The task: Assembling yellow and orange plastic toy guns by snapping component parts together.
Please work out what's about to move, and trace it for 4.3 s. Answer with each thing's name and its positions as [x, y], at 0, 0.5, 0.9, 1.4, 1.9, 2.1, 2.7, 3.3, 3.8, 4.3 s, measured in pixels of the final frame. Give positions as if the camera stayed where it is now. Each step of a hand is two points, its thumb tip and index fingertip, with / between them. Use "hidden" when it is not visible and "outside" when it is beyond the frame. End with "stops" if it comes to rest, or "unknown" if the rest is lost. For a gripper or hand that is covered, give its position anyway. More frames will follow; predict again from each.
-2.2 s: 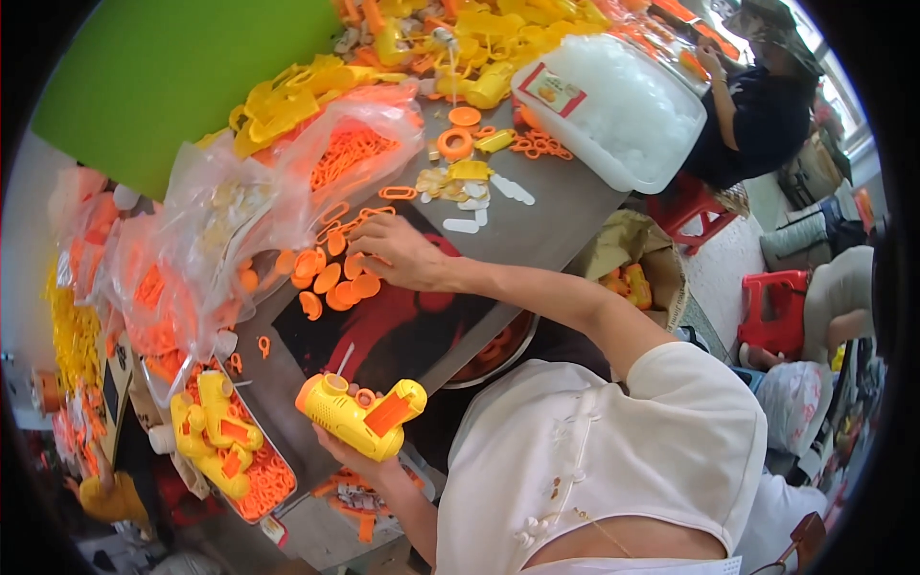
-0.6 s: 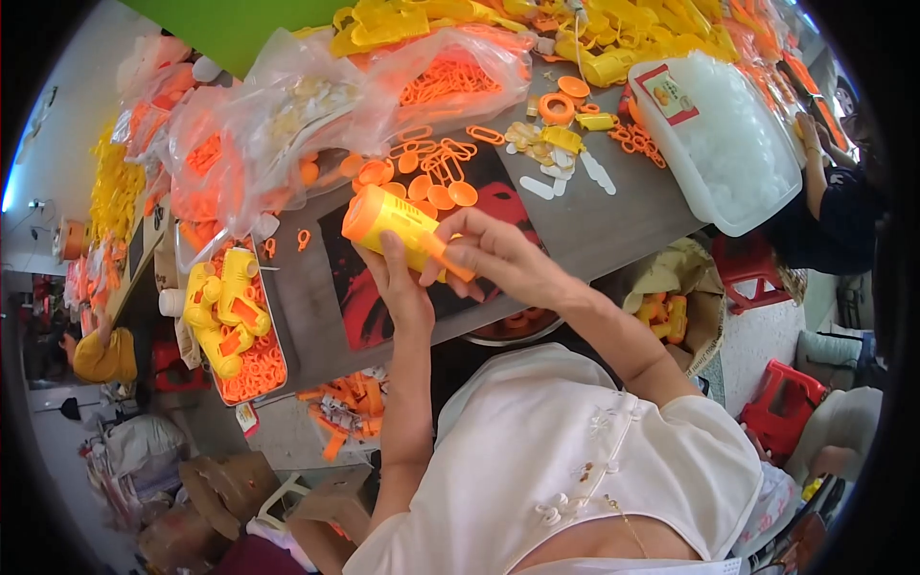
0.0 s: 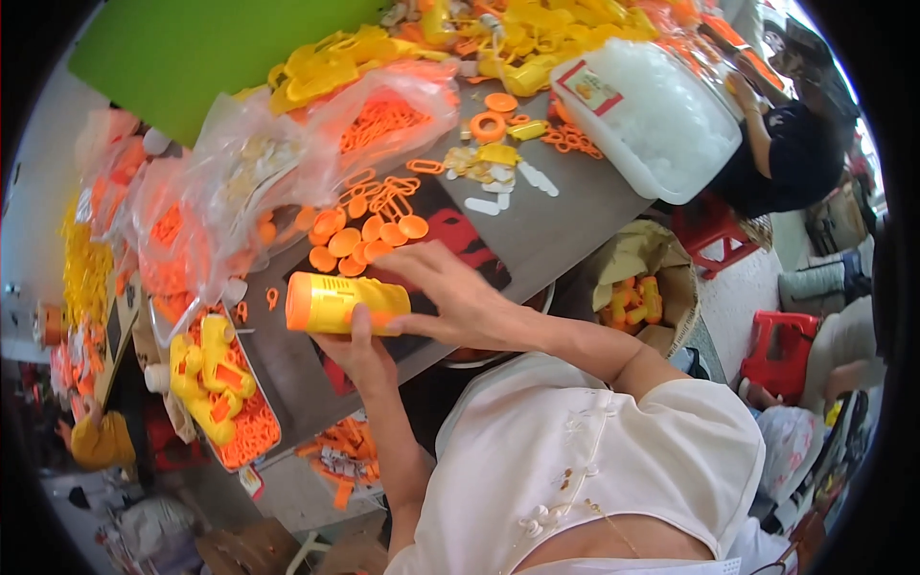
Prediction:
yellow toy gun: [349, 305] [386, 276] [388, 285] [420, 284] [436, 288] [440, 289] [467, 305] [410, 329] [380, 327] [417, 325]
round orange cap: [500, 102] [500, 102] [502, 101] [457, 143] [440, 266] [442, 270] [416, 299] [392, 326] [352, 323] [394, 317]
small oval orange cap: [413, 226] [413, 226] [413, 226] [413, 226] [413, 226] [413, 226] [413, 226] [418, 222] [420, 265] [449, 278]
left hand: [367, 305]/[316, 288] [384, 317]/[325, 291] [418, 303]/[369, 272] [443, 299]/[397, 267] [462, 288]/[413, 248] [460, 295]/[424, 253] [487, 314]/[467, 269] [435, 341]/[378, 310] [397, 333]/[333, 312] [430, 341]/[372, 301]
right hand: [394, 319]/[385, 272] [406, 309]/[395, 245] [507, 105]/[503, 91] [475, 130]/[465, 139] [436, 243]/[423, 234] [454, 298]/[426, 249] [436, 284]/[433, 276] [419, 234]/[420, 217] [416, 256]/[399, 259] [414, 259]/[383, 291]

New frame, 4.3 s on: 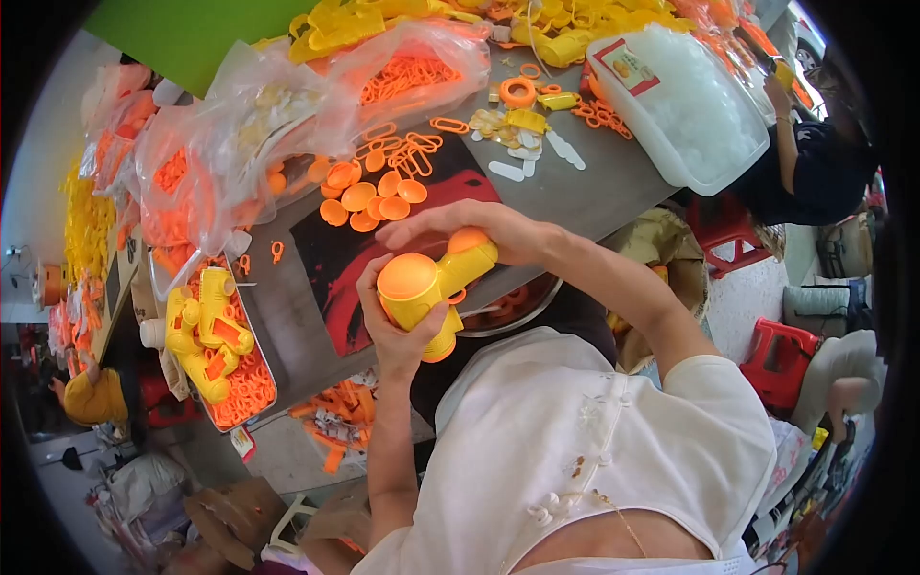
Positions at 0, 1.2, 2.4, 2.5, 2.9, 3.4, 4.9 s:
yellow toy gun: [428, 287] [442, 289] [376, 338] [377, 338] [382, 329] [388, 254] [417, 239]
round orange cap: [407, 276] [424, 268] [419, 364] [420, 367] [415, 358] hidden hidden
small oval orange cap: [469, 239] [499, 243] [430, 323] [435, 328] [449, 316] hidden [487, 303]
small orange ring: [529, 70] [529, 70] hidden hidden [518, 74] [448, 213] [446, 262]
left hand: [440, 305]/[382, 260] [454, 304]/[398, 258] [343, 324]/[350, 303] [345, 326]/[352, 306] [352, 311]/[343, 289] [413, 251]/[351, 220] [429, 221]/[373, 202]
right hand: [432, 217]/[395, 249] [461, 191]/[408, 229] [511, 82]/[512, 77] [520, 72]/[522, 67] [518, 89]/[521, 83] [453, 230]/[447, 196] [439, 220]/[421, 208]

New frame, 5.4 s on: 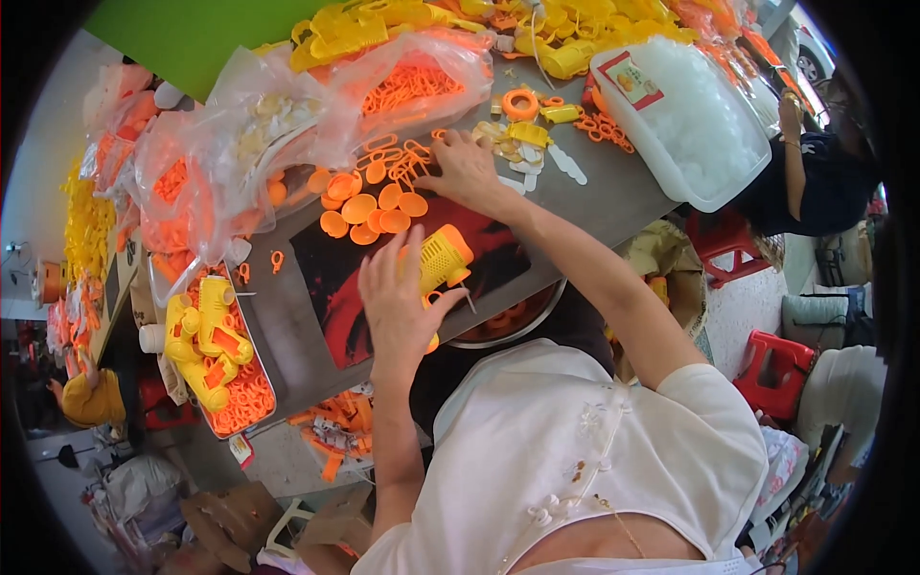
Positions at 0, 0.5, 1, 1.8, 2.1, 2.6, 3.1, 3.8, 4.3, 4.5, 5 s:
yellow toy gun: [434, 262] [420, 280] [412, 288] [435, 257] [433, 256] [436, 250] [445, 249] [444, 248] [440, 252] [438, 253] [430, 261]
small orange ring: [459, 276] [457, 275] [464, 265] [472, 252] [467, 253] [469, 254] [476, 252] stops
orange oblong loop: [421, 152] hidden hidden [420, 263] [416, 264] [421, 253] [424, 251] [429, 249] hidden hidden hidden
oblong gold sticker with white back: [512, 185] [512, 185] [512, 185] [504, 182] [516, 221] [530, 208] [440, 192] [431, 227] [424, 251] stops
oblong gold sticker with white back: hidden hidden hidden hidden hidden hidden [471, 181] [469, 200] stops
left hand: [453, 294]/[418, 234] [405, 260]/[389, 236] [411, 307]/[383, 269] [407, 270]/[398, 254] [401, 271]/[392, 254] [410, 247]/[399, 225] [427, 195]/[419, 179] [423, 266]/[408, 247] [421, 262]/[410, 248] [422, 263]/[411, 248] [424, 270]/[414, 248]
right hand: [421, 175]/[437, 165] [431, 236]/[427, 228] [413, 266]/[414, 260] [497, 204]/[491, 191] [538, 249]/[531, 227] [547, 215]/[544, 225] [474, 187]/[479, 181] [487, 213]/[497, 214] [451, 237]/[465, 228] [448, 240]/[460, 228] [451, 271]/[428, 258]

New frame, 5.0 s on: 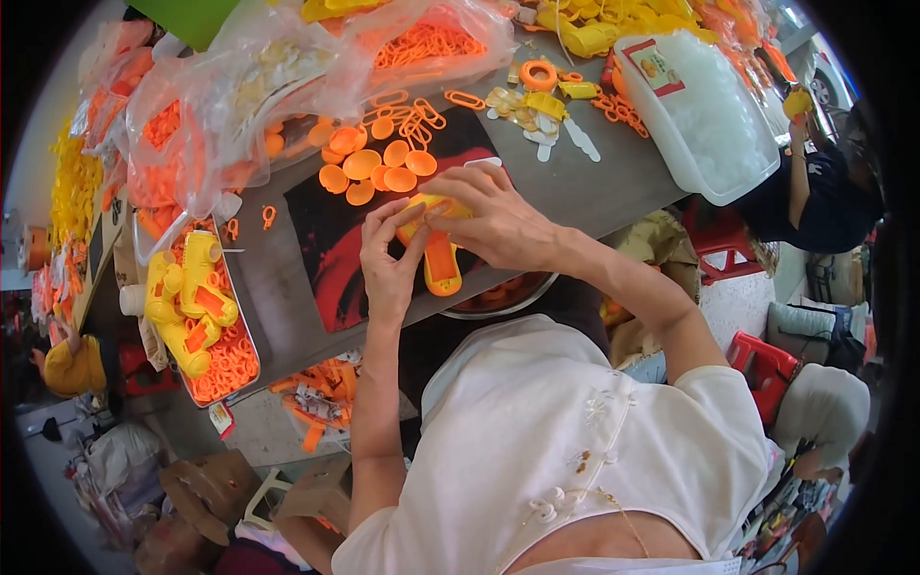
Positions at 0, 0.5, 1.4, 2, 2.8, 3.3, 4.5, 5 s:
yellow toy gun: [437, 223] [442, 217] [438, 227] [443, 228] [423, 225] [421, 220] [462, 208] [460, 208]
round orange cap: hidden hidden [459, 207] [451, 205] [442, 203] [442, 197] hidden hidden
small oval orange cap: hidden hidden [494, 264] [508, 253] [482, 256] [479, 253] [512, 248] [510, 248]
small orange ring: [487, 217] [488, 218] [449, 245] [421, 264] [398, 272] [393, 263] hidden hidden
orange oblong loop: [464, 99] [464, 99] [460, 98] [425, 199] [418, 215] [416, 210] [453, 200] [453, 198]
oblong gold sticker with white back: [484, 162] [484, 162] [484, 162] [482, 164] [480, 166] [534, 235] [501, 180] [490, 180]
left hand: [429, 231]/[421, 208] [429, 233]/[420, 212] [434, 255]/[412, 204] [406, 213]/[402, 195] [403, 224]/[386, 206] [402, 216]/[387, 196] [437, 220]/[425, 195] [441, 220]/[432, 201]
right hand: [458, 234]/[436, 218] [442, 207]/[443, 182] [469, 107]/[471, 98] [451, 194]/[450, 188] [494, 172]/[489, 163] [542, 253]/[543, 238] [517, 174]/[522, 181] [503, 176]/[510, 180]

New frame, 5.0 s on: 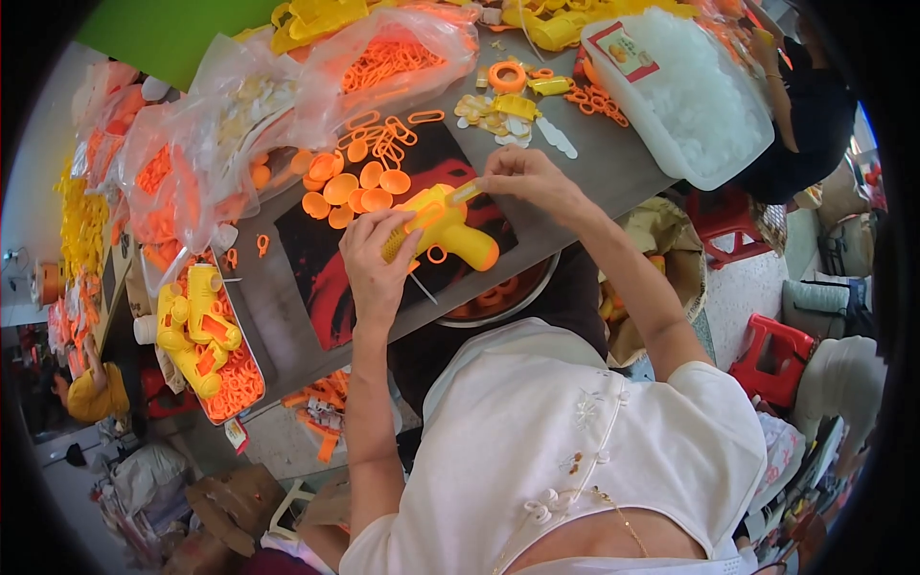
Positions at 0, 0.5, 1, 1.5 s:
oblong gold sticker with white back: [464, 191] [428, 216] stops
right hand: [477, 185]/[487, 188] [451, 205]/[457, 191] [443, 210]/[424, 194] [437, 216]/[429, 193]

